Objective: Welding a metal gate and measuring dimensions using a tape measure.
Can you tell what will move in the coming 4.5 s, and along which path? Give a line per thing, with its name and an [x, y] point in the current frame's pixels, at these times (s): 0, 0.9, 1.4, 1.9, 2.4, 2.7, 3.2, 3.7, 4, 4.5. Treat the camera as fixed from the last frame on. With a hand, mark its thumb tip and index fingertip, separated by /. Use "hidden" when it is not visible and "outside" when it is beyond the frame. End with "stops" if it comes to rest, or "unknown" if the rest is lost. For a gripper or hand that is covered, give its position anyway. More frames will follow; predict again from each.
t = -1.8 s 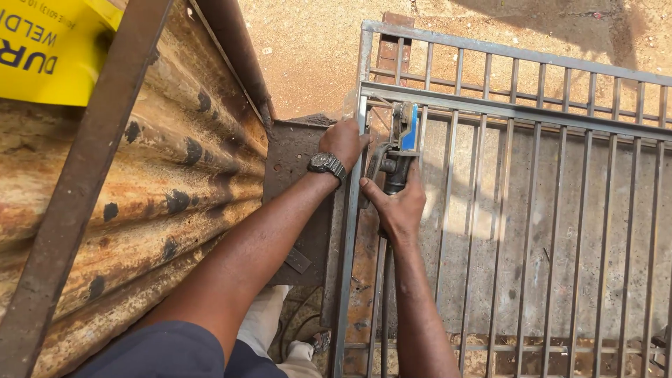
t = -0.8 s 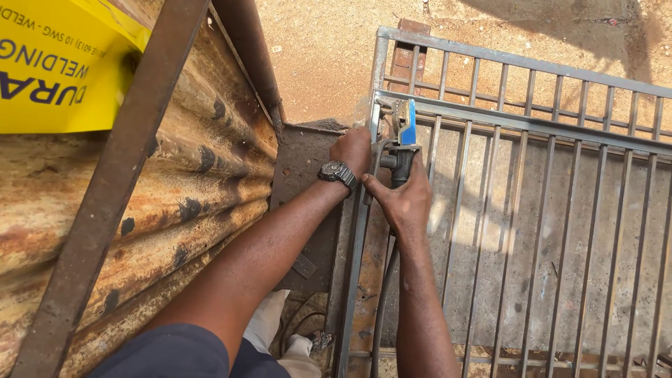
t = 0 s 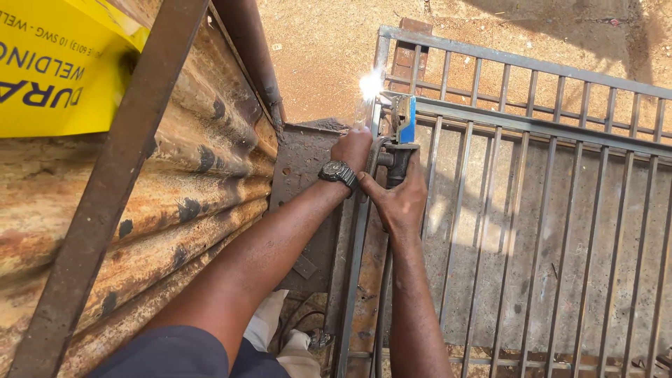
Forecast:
blue and black welding electrode holder: [399, 147] [404, 145] [400, 144] [398, 147] [411, 152] [416, 176] outside outside outside outside
left hand: [365, 141]/[362, 142] [364, 138]/[362, 141] [363, 139]/[360, 142] [363, 137]/[362, 141] [375, 142]/[366, 142] [382, 148]/[368, 141] [368, 265]/[362, 232] outside outside outside
right hand: [358, 178]/[416, 149] [362, 177]/[419, 156] [360, 176]/[415, 154] [359, 177]/[412, 152] [386, 171]/[407, 150] [424, 165]/[410, 160] outside outside outside outside

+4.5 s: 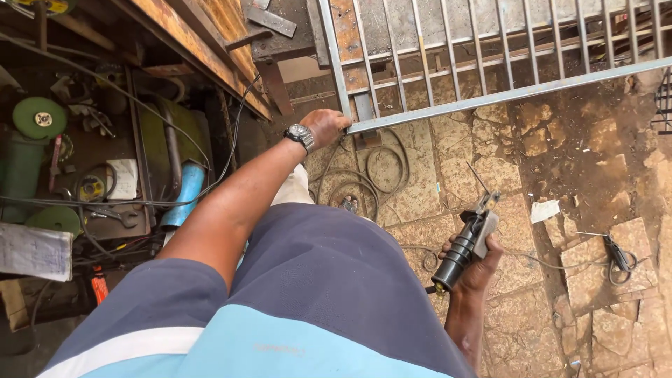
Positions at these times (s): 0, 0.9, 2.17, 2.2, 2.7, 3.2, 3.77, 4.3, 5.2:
blue and black welding electrode holder: [468, 239] [429, 196] [385, 170] [385, 171] [380, 171] [392, 170] [383, 172] stops
left hand: [339, 122]/[346, 127] [337, 71]/[328, 72] stops
right hand: [489, 234]/[466, 226] [409, 232]/[439, 195] [367, 210]/[384, 174] [366, 210]/[384, 174] [363, 210]/[380, 172] [378, 200]/[403, 169] [366, 212]/[379, 178] [366, 212]/[377, 180] [364, 209]/[385, 174]

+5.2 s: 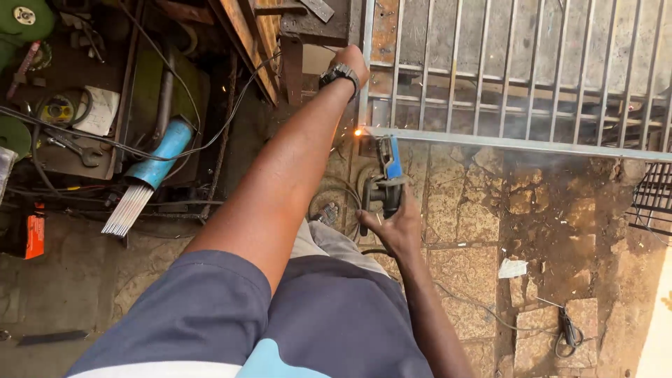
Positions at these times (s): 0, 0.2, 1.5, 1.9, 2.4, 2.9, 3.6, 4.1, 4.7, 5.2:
blue and black welding electrode holder: [388, 180] [387, 181] [426, 189] [499, 274] [491, 353] [612, 331] outside outside outside outside
left hand: [360, 70]/[357, 65] [361, 70]/[357, 64] [367, 69]/[357, 63] [361, 64]/[347, 53] [348, 67]/[330, 61] [434, 57]/[434, 32] outside outside outside outside
right hand: [357, 216]/[387, 186] [357, 216]/[385, 184] [390, 213]/[423, 196] [465, 279]/[495, 272] [462, 338]/[483, 346] [582, 321]/[608, 334] outside outside outside outside

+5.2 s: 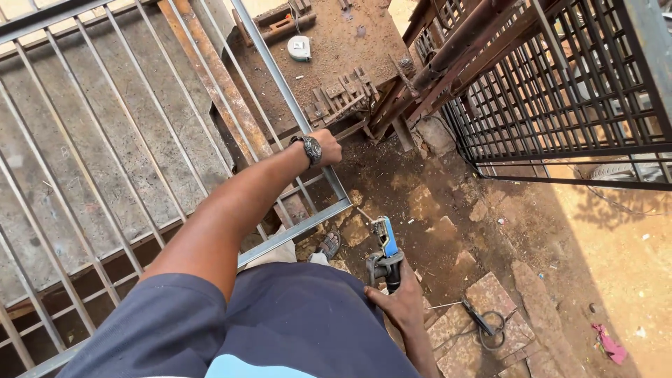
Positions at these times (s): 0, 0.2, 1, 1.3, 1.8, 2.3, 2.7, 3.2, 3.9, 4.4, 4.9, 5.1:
blue and black welding electrode holder: [387, 255] [384, 255] [377, 250] [374, 249] [374, 250] [374, 249] [379, 250] [374, 247] [372, 248] [372, 248] [396, 244] [413, 239]
right hand: [369, 290]/[398, 255] [363, 290]/[397, 252] [355, 285]/[389, 246] [352, 283]/[375, 248] [353, 285]/[382, 250] [351, 283]/[382, 246] [355, 280]/[378, 251] [351, 282]/[383, 245] [350, 282]/[376, 250] [350, 281]/[383, 244] [366, 269]/[393, 246] [382, 261]/[409, 238]

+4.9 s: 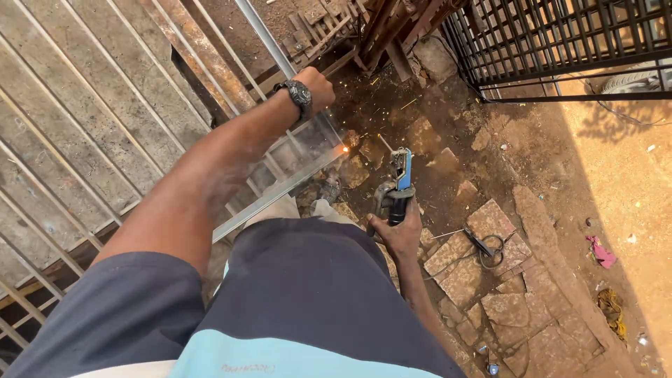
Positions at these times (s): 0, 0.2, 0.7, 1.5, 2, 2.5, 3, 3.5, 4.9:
blue and black welding electrode holder: [399, 189] [417, 181] [572, 5] outside outside outside outside outside outside
left hand: [314, 104]/[312, 102] [315, 103]/[312, 103] [314, 99]/[309, 104] [310, 95]/[319, 91] outside outside outside outside outside
right hand: [369, 217]/[396, 191] [386, 208]/[413, 181] [513, 67]/[579, 1] outside outside outside outside outside outside

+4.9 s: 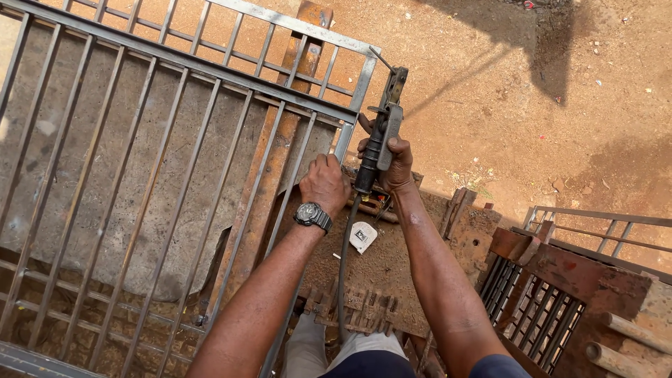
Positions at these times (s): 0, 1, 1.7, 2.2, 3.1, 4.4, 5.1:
blue and black welding electrode holder: [382, 129] [391, 159] [390, 159] [389, 159] [388, 160] [395, 178] [395, 178]
right hand: [390, 141]/[369, 122] [370, 200]/[394, 165] [365, 197]/[393, 161] [364, 199]/[393, 161] [363, 199]/[389, 166] [411, 121]/[414, 107] [405, 117]/[422, 107]

